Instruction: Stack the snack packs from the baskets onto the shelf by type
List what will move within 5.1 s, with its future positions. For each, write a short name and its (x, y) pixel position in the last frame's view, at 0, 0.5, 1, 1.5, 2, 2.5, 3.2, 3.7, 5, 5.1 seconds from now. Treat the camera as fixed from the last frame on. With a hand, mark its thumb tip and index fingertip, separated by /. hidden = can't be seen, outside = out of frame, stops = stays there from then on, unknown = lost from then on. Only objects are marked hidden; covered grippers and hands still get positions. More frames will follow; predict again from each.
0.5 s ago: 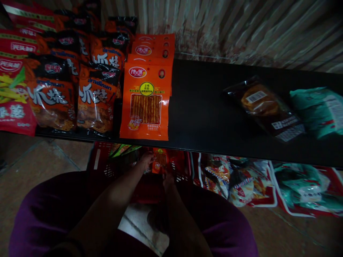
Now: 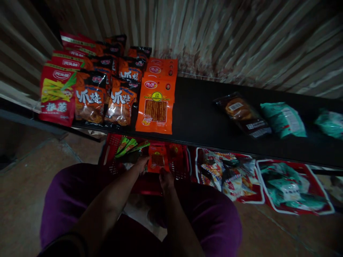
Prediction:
orange snack stick pack: (158, 160) (154, 172) (150, 188) (147, 201) (146, 215) (147, 211) (153, 204) (142, 194) (143, 191) (144, 192)
left hand: (153, 157)/(151, 158) (151, 173)/(150, 165) (144, 189)/(143, 178) (135, 196)/(138, 183) (128, 183)/(131, 183) (128, 185)/(130, 182) (136, 217)/(137, 202) (126, 199)/(130, 185) (130, 212)/(135, 185) (131, 216)/(135, 187)

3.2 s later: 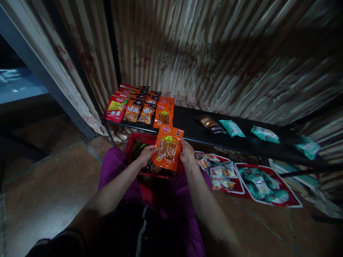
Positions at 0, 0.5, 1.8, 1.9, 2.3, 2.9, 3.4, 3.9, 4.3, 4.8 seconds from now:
orange snack stick pack: (168, 148) (164, 142) (164, 139) (165, 139) (163, 141) (163, 142) (165, 142) (164, 145) (165, 141) (165, 147)
left hand: (161, 149)/(160, 149) (156, 145)/(156, 144) (159, 147)/(160, 141) (160, 148)/(160, 141) (157, 141)/(156, 138) (156, 140)/(155, 139) (161, 143)/(154, 134) (159, 138)/(163, 140) (162, 142)/(165, 142) (159, 142)/(162, 143)
right hand: (179, 139)/(180, 139) (174, 145)/(175, 145) (172, 155)/(174, 150) (172, 156)/(174, 151) (171, 158)/(173, 154) (173, 156)/(174, 151) (168, 155)/(170, 145) (162, 156)/(163, 147) (158, 158)/(158, 148) (180, 142)/(181, 140)

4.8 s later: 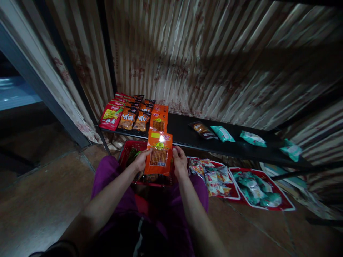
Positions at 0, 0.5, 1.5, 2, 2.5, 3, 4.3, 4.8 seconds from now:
orange snack stick pack: (159, 153) (160, 157) (159, 158) (159, 154) (161, 153) (162, 151) (165, 144) (167, 151)
left hand: (153, 149)/(156, 150) (154, 152)/(156, 149) (154, 145)/(154, 143) (151, 143)/(152, 140) (155, 159)/(157, 145) (155, 162)/(157, 144) (161, 165)/(166, 149) (161, 158)/(163, 150)
right hand: (174, 149)/(175, 146) (171, 149)/(173, 148) (169, 153)/(171, 152) (167, 159)/(169, 158) (169, 157)/(171, 154) (170, 157)/(171, 154) (161, 155)/(164, 148) unknown

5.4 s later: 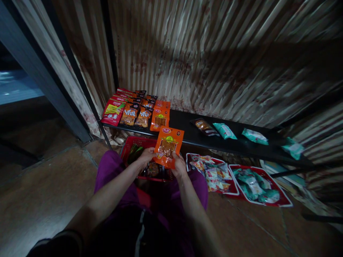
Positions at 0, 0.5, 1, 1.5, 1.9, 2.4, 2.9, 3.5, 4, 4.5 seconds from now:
orange snack stick pack: (168, 147) (166, 147) (164, 144) (163, 137) (162, 131) (161, 124) stops
left hand: (160, 155)/(159, 152) (157, 154)/(158, 152) (156, 151)/(156, 150) (157, 144)/(157, 143) (156, 137)/(156, 135) (156, 130)/(155, 130) (155, 129)/(155, 126) (154, 126)/(155, 122) (164, 125)/(163, 120) (164, 127)/(163, 119)
right hand: (172, 151)/(171, 150) (170, 152)/(169, 151) (168, 148)/(168, 148) (168, 141)/(168, 142) (167, 133)/(167, 134) (166, 125)/(165, 127) (166, 125)/(166, 126) (168, 125)/(167, 127) (167, 126)/(168, 128) (172, 112)/(171, 111)

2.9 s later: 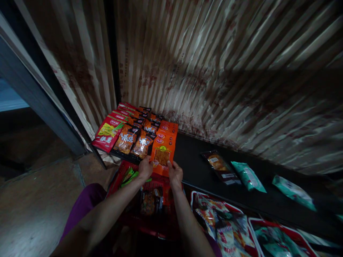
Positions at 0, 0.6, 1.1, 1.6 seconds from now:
left hand: (153, 163)/(154, 159) (153, 159)/(155, 152) (165, 161)/(165, 152) (166, 161)/(165, 150)
right hand: (168, 161)/(168, 161) (170, 160)/(169, 161) (170, 161)/(171, 161) (178, 142)/(177, 140)

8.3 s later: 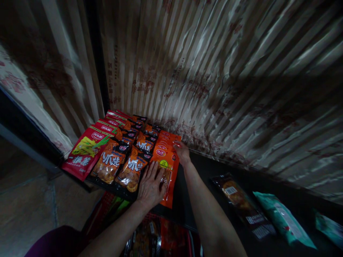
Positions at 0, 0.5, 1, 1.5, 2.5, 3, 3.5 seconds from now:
right hand: (174, 145)/(174, 142) (173, 145)/(173, 143) (176, 144)/(177, 139) (160, 148)/(163, 141) (162, 143)/(166, 138) (162, 161)/(163, 153) (165, 181)/(163, 172)

